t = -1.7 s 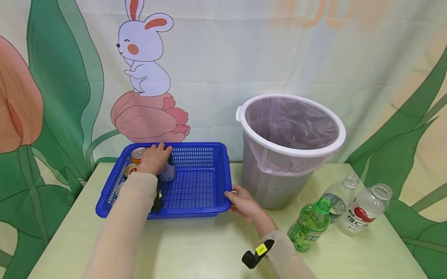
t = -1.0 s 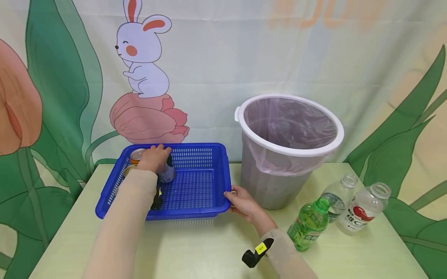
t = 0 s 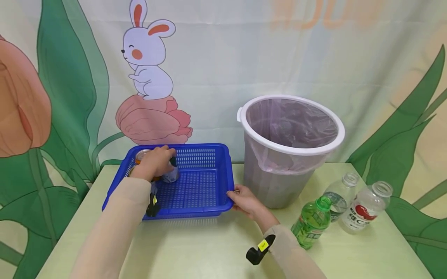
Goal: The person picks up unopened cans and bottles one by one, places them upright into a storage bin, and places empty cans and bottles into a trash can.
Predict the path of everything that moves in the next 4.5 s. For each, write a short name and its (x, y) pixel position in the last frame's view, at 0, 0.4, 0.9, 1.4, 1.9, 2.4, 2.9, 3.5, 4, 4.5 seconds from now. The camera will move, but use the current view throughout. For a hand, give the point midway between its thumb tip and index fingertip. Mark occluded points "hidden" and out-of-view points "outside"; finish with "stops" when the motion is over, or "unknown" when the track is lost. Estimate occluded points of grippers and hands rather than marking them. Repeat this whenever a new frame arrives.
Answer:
left hand: (176, 159) (179, 163) (182, 171) (181, 176) (185, 177) (192, 174) (206, 167) (214, 148) (220, 131) (225, 122)
right hand: (222, 187) (222, 187) (223, 188) (225, 189) (233, 194) (236, 199) (242, 199) (257, 198) (277, 194) (303, 189)

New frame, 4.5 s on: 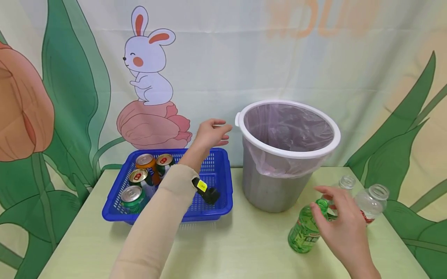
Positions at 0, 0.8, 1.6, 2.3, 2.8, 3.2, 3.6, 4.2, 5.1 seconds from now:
green plastic bottle: (307, 227) (307, 227) (307, 227) (307, 227) (307, 227) (306, 220) (306, 219) (305, 217) (304, 216)
left hand: (223, 126) (233, 125) stops
right hand: (300, 191) (324, 193) (324, 203) (310, 210) (303, 212) (298, 213) (293, 216) (291, 214) (292, 211)

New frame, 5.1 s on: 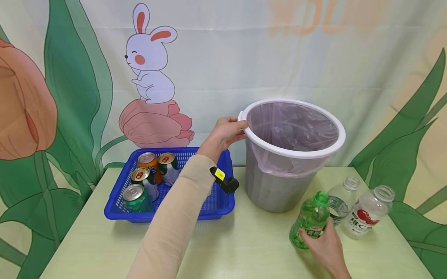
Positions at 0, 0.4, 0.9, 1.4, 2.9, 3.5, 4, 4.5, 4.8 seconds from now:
green plastic bottle: (310, 221) (312, 215) (316, 209) (325, 203) (342, 172) (355, 150) (362, 133) (366, 117) (366, 106)
right hand: (295, 211) (296, 208) (298, 204) (307, 200) (316, 173) (328, 156) (336, 140) (337, 129) (338, 120)

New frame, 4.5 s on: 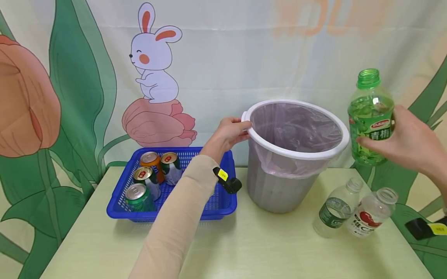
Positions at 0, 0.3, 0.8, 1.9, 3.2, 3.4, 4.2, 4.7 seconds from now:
green plastic bottle: (370, 119) (371, 108) (361, 99) (322, 98) (298, 113) (296, 113) (299, 148) (299, 148)
right hand: (341, 131) (342, 122) (334, 110) (303, 113) (284, 121) (282, 121) (279, 115) (282, 118)

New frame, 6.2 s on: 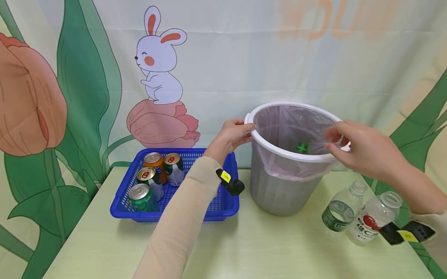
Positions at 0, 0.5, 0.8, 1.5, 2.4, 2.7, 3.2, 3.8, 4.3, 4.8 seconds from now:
right hand: (310, 144) (323, 150) (331, 152) (343, 164) (339, 183) (337, 185) (328, 188) (325, 191) stops

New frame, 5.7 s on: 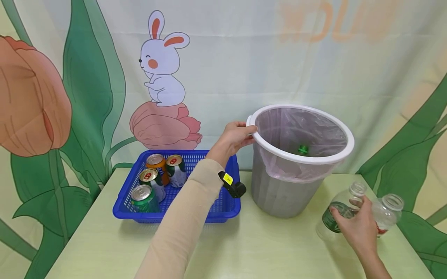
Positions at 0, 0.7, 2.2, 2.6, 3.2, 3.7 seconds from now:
clear bottle with dark green label: (339, 212) (342, 209) (350, 192) (355, 187) (364, 175) (368, 165)
right hand: (326, 194) (328, 192) (333, 175) (338, 171) (343, 160) (346, 151)

